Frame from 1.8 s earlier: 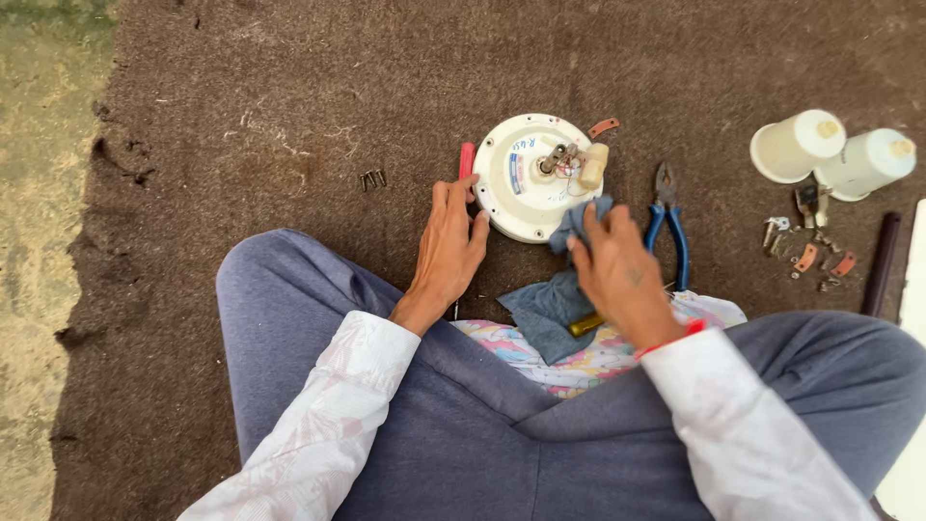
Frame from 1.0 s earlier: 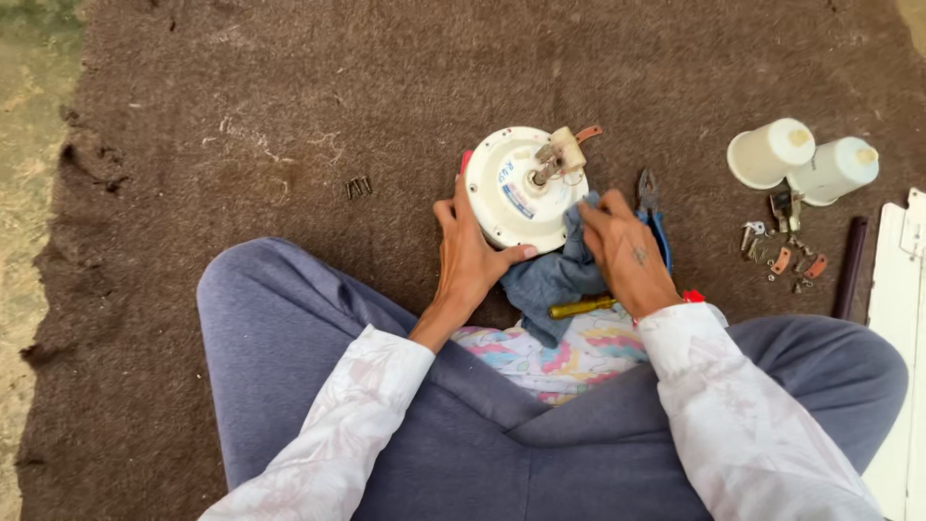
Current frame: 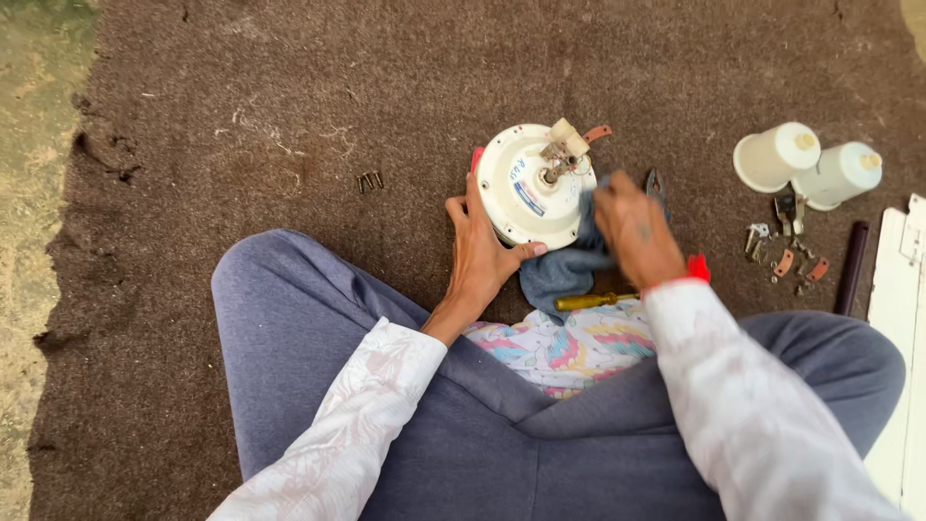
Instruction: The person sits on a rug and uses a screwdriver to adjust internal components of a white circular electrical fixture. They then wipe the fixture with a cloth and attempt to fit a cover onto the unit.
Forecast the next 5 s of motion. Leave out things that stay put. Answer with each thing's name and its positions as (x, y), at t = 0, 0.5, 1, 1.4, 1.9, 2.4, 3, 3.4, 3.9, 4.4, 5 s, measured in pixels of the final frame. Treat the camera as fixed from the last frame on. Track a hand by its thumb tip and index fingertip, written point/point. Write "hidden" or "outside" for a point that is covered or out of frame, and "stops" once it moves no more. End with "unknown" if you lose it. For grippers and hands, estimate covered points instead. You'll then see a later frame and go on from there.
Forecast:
white round fan motor housing: (535, 185) (543, 189) (540, 187) (544, 193) (547, 189) (546, 192) (553, 194) stops
blue-grey cloth: (569, 265) (561, 277) (551, 285) (567, 269) (560, 267) (541, 244) (594, 272) (566, 319) (569, 310) stops
red-handled long screwdriver: (476, 159) (476, 159) (476, 159) (476, 159) (476, 159) (476, 159) (453, 197) (448, 214) (678, 269) (717, 224) (692, 248)
left hand: (544, 250)/(470, 170) (546, 256)/(476, 169) (491, 197)/(480, 194) (501, 214)/(479, 175) (503, 217)/(488, 179) (496, 212)/(484, 178) (475, 223)/(447, 192) (450, 225)/(432, 196) (601, 264)/(649, 227) (517, 261)/(516, 258) (455, 253)/(459, 249)
right hand: (599, 213)/(597, 204) (583, 248)/(576, 235) (570, 274)/(563, 255) (586, 196)/(597, 179) (575, 181)/(591, 172) (542, 232)/(541, 208) (618, 248)/(619, 228) (565, 328)/(566, 305) (626, 262)/(646, 189) (700, 237)/(713, 230) (519, 278)/(520, 265)

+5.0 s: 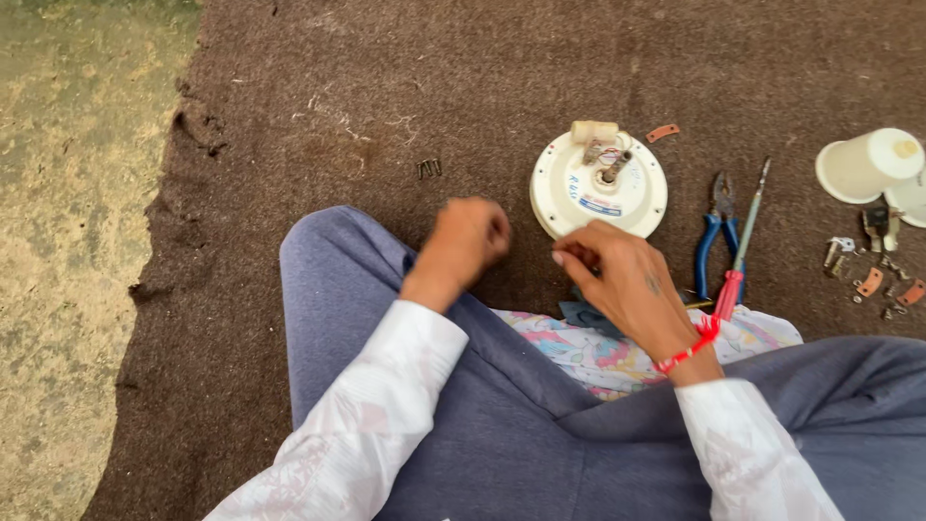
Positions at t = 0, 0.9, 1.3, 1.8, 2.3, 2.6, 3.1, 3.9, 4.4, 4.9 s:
blue-grey cloth: (586, 314) (614, 287) (566, 234) (623, 264) (579, 256) (598, 247) (576, 275) (599, 243) (548, 254) (593, 262)
left hand: (497, 238)/(501, 235) (541, 204)/(517, 170) (539, 212)/(529, 172) (544, 211)/(498, 170) (532, 203)/(500, 170) (521, 218)/(544, 194) (573, 250)/(575, 259) (528, 187)/(520, 167) (539, 231)/(523, 208) (554, 218)/(526, 218)
right hand: (559, 260)/(562, 248) (633, 269)/(630, 248) (571, 247)/(567, 228) (649, 203)/(646, 177) (587, 250)/(582, 225) (628, 220)/(624, 197) (594, 263)/(588, 244) (654, 218)/(667, 203) (564, 269)/(569, 262) (632, 289)/(654, 272)

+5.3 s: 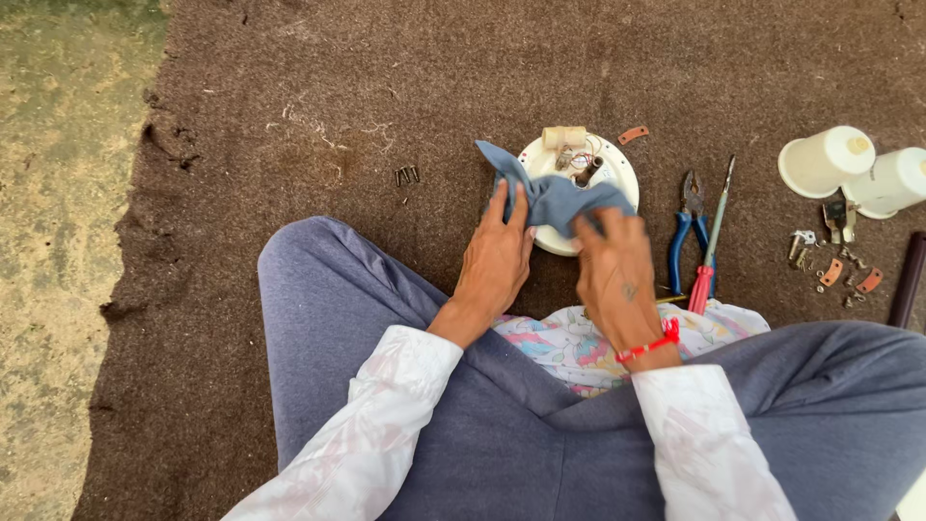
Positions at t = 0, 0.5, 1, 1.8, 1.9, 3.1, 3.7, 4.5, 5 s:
blue-grey cloth: (561, 201) (581, 220) (590, 204) (592, 184) (593, 181) (620, 201) (605, 177) (621, 218) (599, 179)
left hand: (529, 235)/(519, 190) (539, 231)/(536, 220) (560, 236)/(529, 165) (592, 252)/(561, 165) (586, 251)/(564, 165) (548, 267)/(568, 217) (557, 185)/(534, 140) (557, 286)/(540, 231) (532, 161)/(524, 132)
right hand: (584, 249)/(576, 222) (582, 252)/(601, 253) (589, 230)/(616, 163) (585, 221)/(599, 168) (583, 223)/(596, 175) (588, 261)/(591, 219) (578, 207)/(621, 158) (563, 285)/(584, 236) (609, 172)/(613, 146)

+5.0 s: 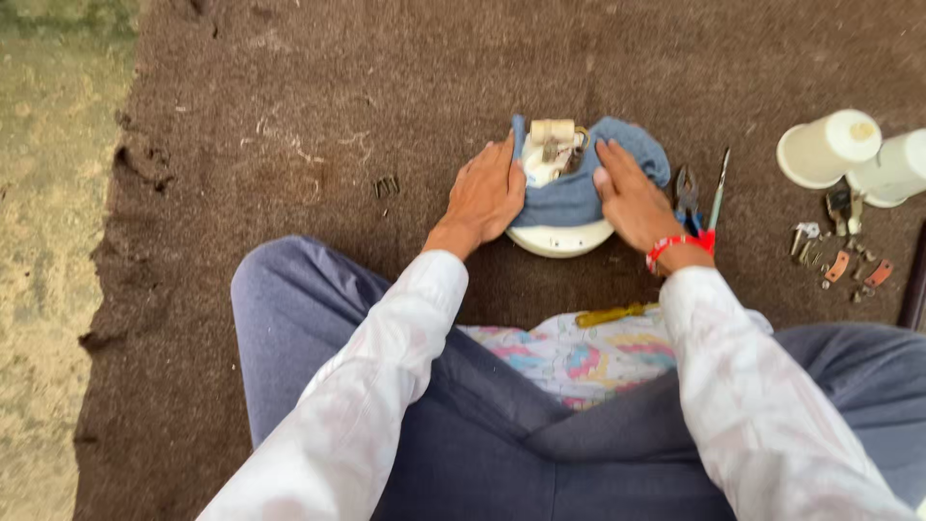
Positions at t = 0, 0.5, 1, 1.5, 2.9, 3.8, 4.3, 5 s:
white round fan motor housing: (558, 188) (547, 207) (554, 191) (554, 200) (535, 182) (544, 178) (540, 187) (527, 187)
blue-grey cloth: (576, 195) (606, 237) (592, 207) (587, 245) (639, 224) stops
left hand: (515, 165)/(506, 134) (547, 281)/(517, 229) (539, 217)/(509, 176) (546, 257)/(514, 209) (528, 201)/(488, 159) (562, 218)/(525, 175) (524, 166)/(511, 149) (519, 173)/(493, 142)
right hand: (597, 173)/(601, 144) (570, 296)/(583, 248) (609, 180)/(591, 150) (619, 235)/(617, 186) (524, 244)/(574, 174) (577, 219)/(599, 164) (560, 185)/(565, 137) (550, 192)/(556, 149)

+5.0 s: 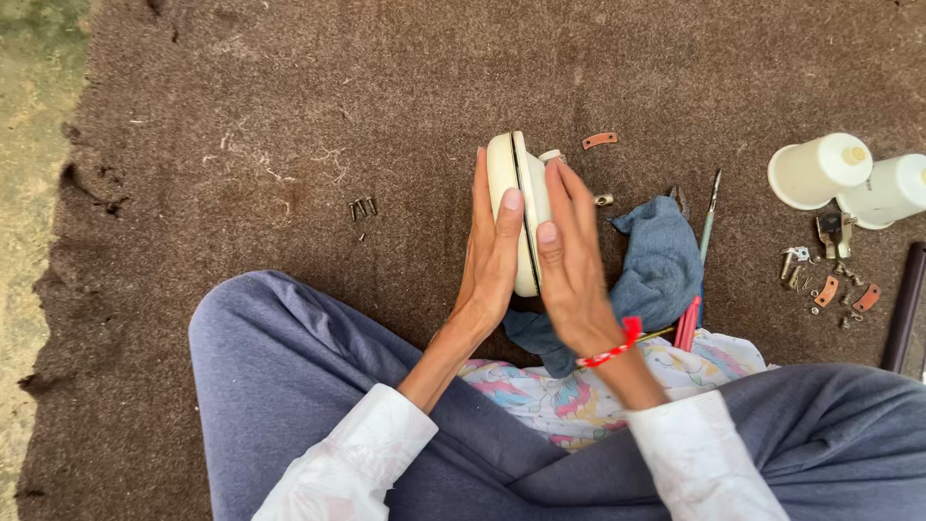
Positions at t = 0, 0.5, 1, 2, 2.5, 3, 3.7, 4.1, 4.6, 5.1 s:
white round fan motor housing: (519, 211) (534, 215) (541, 182) (536, 213) (534, 211) (529, 210) (523, 197) (512, 196) (503, 200) (512, 206)
left hand: (510, 196)/(482, 152) (527, 212)/(501, 161) (545, 213)/(511, 146) (541, 209)/(506, 152) (535, 197)/(498, 161) (545, 223)/(501, 158) (534, 213)/(494, 147) (515, 204)/(485, 148) (477, 196)/(480, 146) (502, 210)/(499, 152)
right hand: (546, 226)/(553, 167) (574, 227)/(574, 177) (567, 238)/(583, 179) (565, 224)/(575, 189) (552, 229)/(552, 202) (546, 243)/(557, 235) (536, 250)/(551, 227) (534, 247)/(562, 240) (503, 275)/(554, 168) (501, 269)/(545, 168)

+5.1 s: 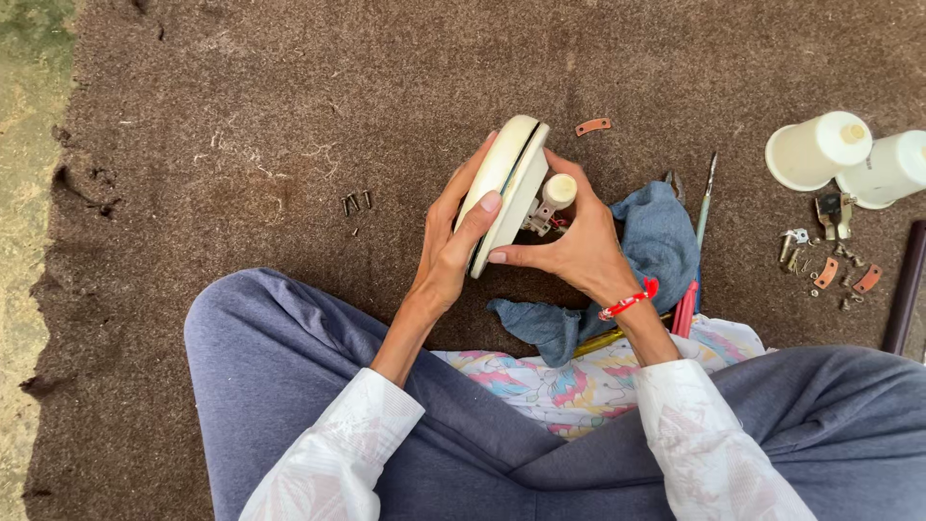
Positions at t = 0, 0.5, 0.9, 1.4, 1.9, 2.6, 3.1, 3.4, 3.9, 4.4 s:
white round fan motor housing: (505, 194) (513, 195) (516, 196) (516, 194) (517, 195) (512, 189) (522, 196) stops
left hand: (493, 198)/(491, 139) (504, 204)/(504, 141) (512, 209)/(509, 144) (512, 201)/(509, 141) (515, 202)/(510, 141) (509, 197)/(497, 138) (518, 210)/(513, 146) (519, 208)/(514, 147) (516, 202)/(509, 141) (518, 213)/(492, 141)
right hand: (496, 258)/(540, 154) (506, 269)/(570, 115) (504, 255)/(557, 123) (500, 260)/(559, 126) (502, 263)/(569, 127) (499, 274)/(542, 138) (493, 278)/(579, 122) (500, 266)/(572, 128) (496, 273)/(568, 129) (513, 284)/(550, 161)

